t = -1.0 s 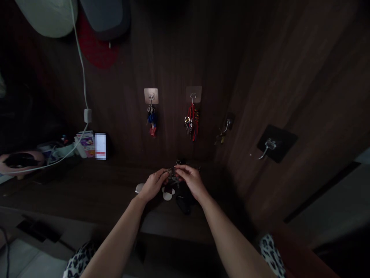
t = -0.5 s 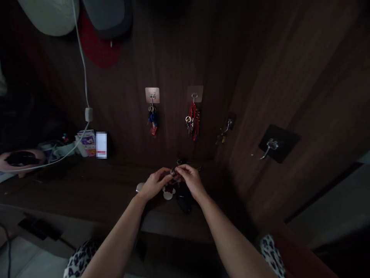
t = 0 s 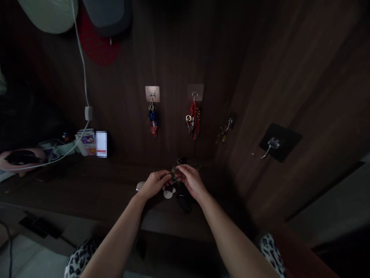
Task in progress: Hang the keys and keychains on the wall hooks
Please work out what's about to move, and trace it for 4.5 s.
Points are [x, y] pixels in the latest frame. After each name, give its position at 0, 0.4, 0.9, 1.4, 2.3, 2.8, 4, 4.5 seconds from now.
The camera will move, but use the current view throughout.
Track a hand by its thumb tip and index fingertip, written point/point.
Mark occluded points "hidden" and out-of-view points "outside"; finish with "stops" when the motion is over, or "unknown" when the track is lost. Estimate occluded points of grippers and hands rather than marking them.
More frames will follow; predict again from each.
small brass keys on a ring: [175, 172] [173, 171] [189, 159] [210, 140] [218, 134] [218, 138] stops
dark keys on a ring: hidden hidden hidden [201, 168] [201, 168] [201, 168] hidden [181, 166]
left hand: [172, 175]/[173, 181] [171, 173]/[171, 180] [171, 173]/[172, 178] [172, 174]/[172, 179] [171, 174]/[171, 179] [172, 174]/[172, 179] [168, 171]/[169, 176] [168, 171]/[170, 172]
right hand: [178, 167]/[178, 168] [176, 168]/[175, 168] [191, 160]/[191, 161] [215, 139]/[215, 140] [221, 134]/[221, 133] [217, 153]/[219, 149] [200, 170]/[196, 165] [185, 165]/[183, 162]

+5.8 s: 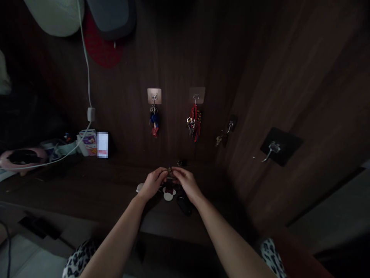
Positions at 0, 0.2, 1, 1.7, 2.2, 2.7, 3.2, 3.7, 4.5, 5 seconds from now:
dark keys on a ring: [170, 171] [170, 172] [172, 169] [185, 162] [197, 159] [210, 154] [219, 137] [221, 135] [220, 141] [219, 141]
right hand: [174, 171]/[171, 168] [173, 172]/[171, 170] [175, 169]/[176, 169] [187, 162]/[188, 161] [198, 160]/[200, 159] [209, 154]/[213, 155] [218, 137]/[222, 137] [220, 134]/[224, 135] [221, 149]/[222, 149] [213, 163]/[217, 163]

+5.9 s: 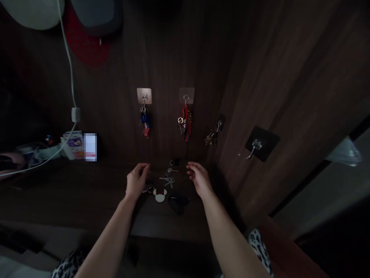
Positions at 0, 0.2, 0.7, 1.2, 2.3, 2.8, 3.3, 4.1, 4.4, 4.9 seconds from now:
broad silver key: [171, 170] [171, 170] [171, 170] [171, 170] [171, 170] [171, 170] [171, 170] [171, 170] [182, 172] [179, 169]
keychain with white mouse-shaped charm and silver fob: [160, 197] [160, 197] [160, 197] [159, 197] [165, 182] [169, 180] [169, 179] [159, 178] [155, 175] [135, 182]
black car key fob: [176, 204] [176, 204] [176, 204] [176, 204] [169, 202] [170, 199] [168, 201] [171, 196] stops
left hand: [149, 167]/[150, 167] [141, 165]/[142, 166] [137, 167]/[138, 168] [138, 167]/[139, 168] [147, 169]/[148, 167] [156, 178]/[158, 175] [157, 178]/[158, 176] [146, 176]/[150, 172] [143, 175]/[146, 169] [156, 174]/[159, 171]
right hand: [190, 166]/[190, 164] [182, 168]/[180, 168] [161, 190]/[159, 189] [159, 196]/[157, 194] [168, 180]/[163, 179] [181, 173]/[177, 173] [175, 195]/[178, 193] [180, 180]/[182, 184] [187, 174]/[186, 172] [180, 167]/[180, 168]

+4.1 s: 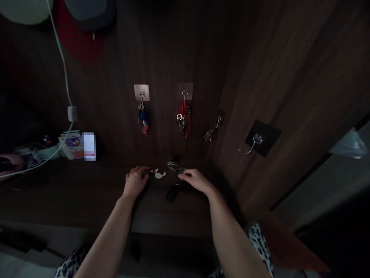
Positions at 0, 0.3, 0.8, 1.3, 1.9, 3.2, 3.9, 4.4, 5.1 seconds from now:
broad silver key: [179, 171] [183, 169] [179, 166] [167, 172] [164, 173] [166, 171] [186, 157] [204, 139] [209, 127]
keychain with white mouse-shaped charm and silver fob: [159, 175] [155, 173] [135, 180] stops
left hand: [146, 174]/[150, 170] [143, 173]/[146, 167] [156, 172]/[159, 168] [164, 173]/[165, 173] [162, 168]/[162, 172] [162, 170]/[162, 172] [162, 171]/[162, 175] stops
right hand: [180, 177]/[182, 181] [188, 171]/[186, 169] [180, 164]/[180, 165] [168, 170]/[168, 171] [164, 171]/[164, 172] [167, 169]/[167, 173] [188, 155]/[187, 157] [204, 137]/[204, 138] [209, 125]/[210, 126]

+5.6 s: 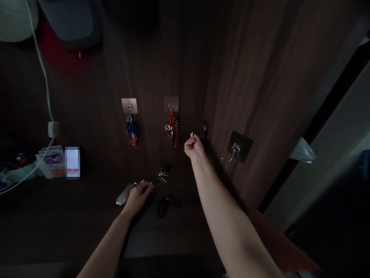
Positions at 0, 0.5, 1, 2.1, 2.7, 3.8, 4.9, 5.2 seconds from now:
broad silver key: [193, 136] [197, 142] stops
bunch of small silver keys: [163, 176] [163, 176] [163, 176] [163, 176] [160, 178] [167, 183] [156, 184] [153, 185]
left hand: [154, 186]/[154, 191] [153, 186]/[154, 191] [154, 187]/[154, 192] [154, 186]/[154, 191] [153, 186]/[154, 191] [151, 186]/[153, 191] [150, 185]/[151, 180] [151, 184]/[154, 180]
right hand: [193, 134]/[194, 135] [196, 140]/[197, 141] [199, 150]/[201, 149] [176, 168]/[175, 167] [159, 182]/[157, 170] [170, 178]/[164, 176] [158, 180]/[156, 182] [154, 179]/[154, 181]

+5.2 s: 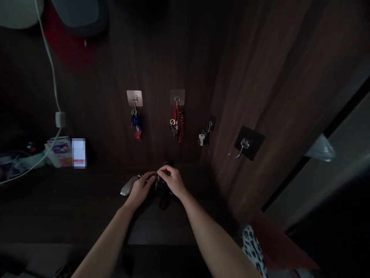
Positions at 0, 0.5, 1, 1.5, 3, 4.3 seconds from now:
bunch of small silver keys: [157, 178] [159, 174] [157, 174] [155, 172] [157, 172] [160, 170]
right hand: [158, 172]/[157, 174] [162, 167]/[162, 169] [160, 168]/[159, 168] [159, 171]/[159, 167] [163, 167]/[163, 169] [166, 165]/[166, 166]

